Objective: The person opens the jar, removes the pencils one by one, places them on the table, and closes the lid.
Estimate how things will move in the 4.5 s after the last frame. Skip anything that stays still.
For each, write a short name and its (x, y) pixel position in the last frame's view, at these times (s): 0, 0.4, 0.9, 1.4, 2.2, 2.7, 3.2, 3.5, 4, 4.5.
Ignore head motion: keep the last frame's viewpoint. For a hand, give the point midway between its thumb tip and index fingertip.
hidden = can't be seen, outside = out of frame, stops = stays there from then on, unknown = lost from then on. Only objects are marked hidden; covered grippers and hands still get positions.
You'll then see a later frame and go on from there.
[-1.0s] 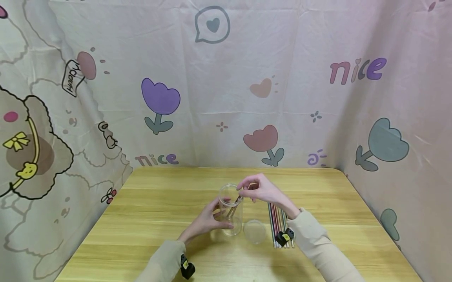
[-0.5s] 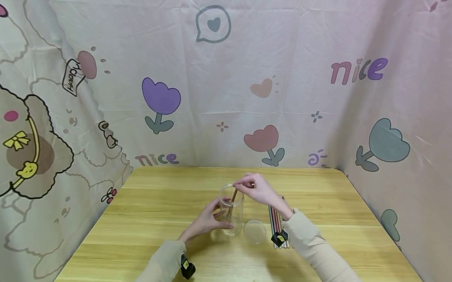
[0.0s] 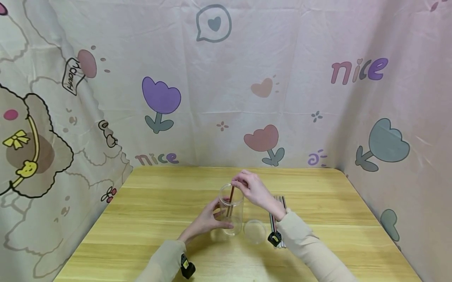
red pencil: (230, 202) (234, 199) (237, 195) (235, 195) (238, 188) (248, 180) (259, 178) (271, 180) (289, 180) (300, 202)
right hand: (227, 185) (232, 179) (236, 175) (239, 175) (243, 173) (256, 169) (277, 166) (291, 166) (313, 170) (313, 180)

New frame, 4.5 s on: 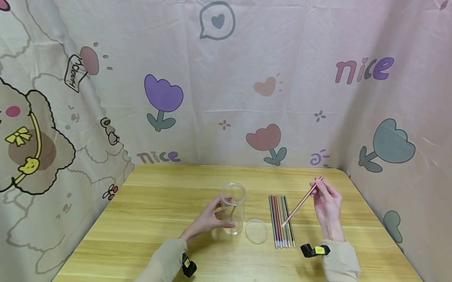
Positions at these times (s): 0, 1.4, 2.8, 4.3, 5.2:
red pencil: (302, 202) (297, 218) (294, 220) stops
right hand: (316, 181) (291, 195) (287, 201) stops

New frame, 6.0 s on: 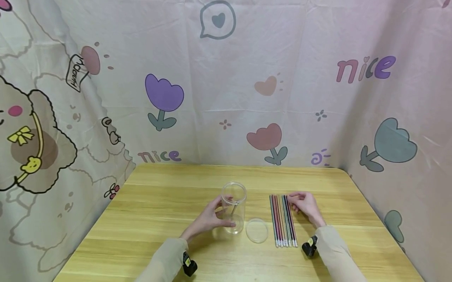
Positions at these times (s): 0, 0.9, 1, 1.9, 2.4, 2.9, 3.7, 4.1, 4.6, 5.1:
right hand: (286, 199) (276, 188) (275, 187) (252, 188) (237, 190) (228, 202) (231, 208) (233, 207) (235, 202) (236, 197)

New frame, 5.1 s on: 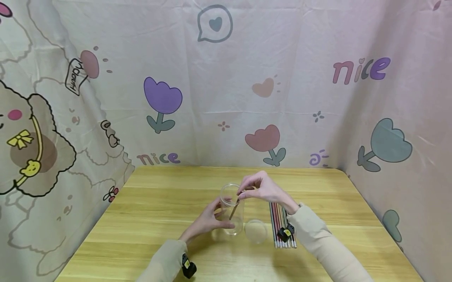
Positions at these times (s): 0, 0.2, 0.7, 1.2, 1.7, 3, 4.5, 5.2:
red pencil: (235, 207) (234, 206) (236, 203) (243, 193) (249, 188) (277, 177) (295, 208) (296, 213)
right hand: (235, 198) (236, 195) (242, 190) (254, 184) (269, 175) (302, 167) (291, 180) (289, 185)

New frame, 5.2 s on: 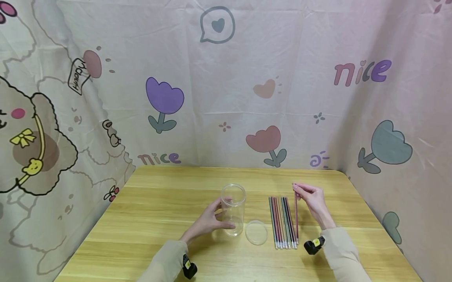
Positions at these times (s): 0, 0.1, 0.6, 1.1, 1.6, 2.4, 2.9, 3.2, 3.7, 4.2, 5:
right hand: (290, 186) (290, 187) (289, 191) (287, 193) (285, 197) stops

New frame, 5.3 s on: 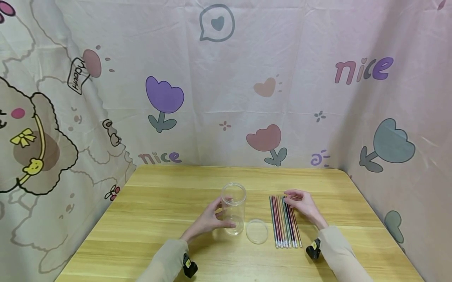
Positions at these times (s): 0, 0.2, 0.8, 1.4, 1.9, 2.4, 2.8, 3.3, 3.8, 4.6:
clear round jar lid: (256, 231) (256, 231) (256, 231) (256, 231) (257, 231) (257, 231) (258, 229) (260, 204) (259, 189) (242, 191)
right hand: (282, 198) (276, 202) (258, 223) (253, 232) (252, 236) (252, 236) (253, 229) (254, 206) (253, 190) (236, 191)

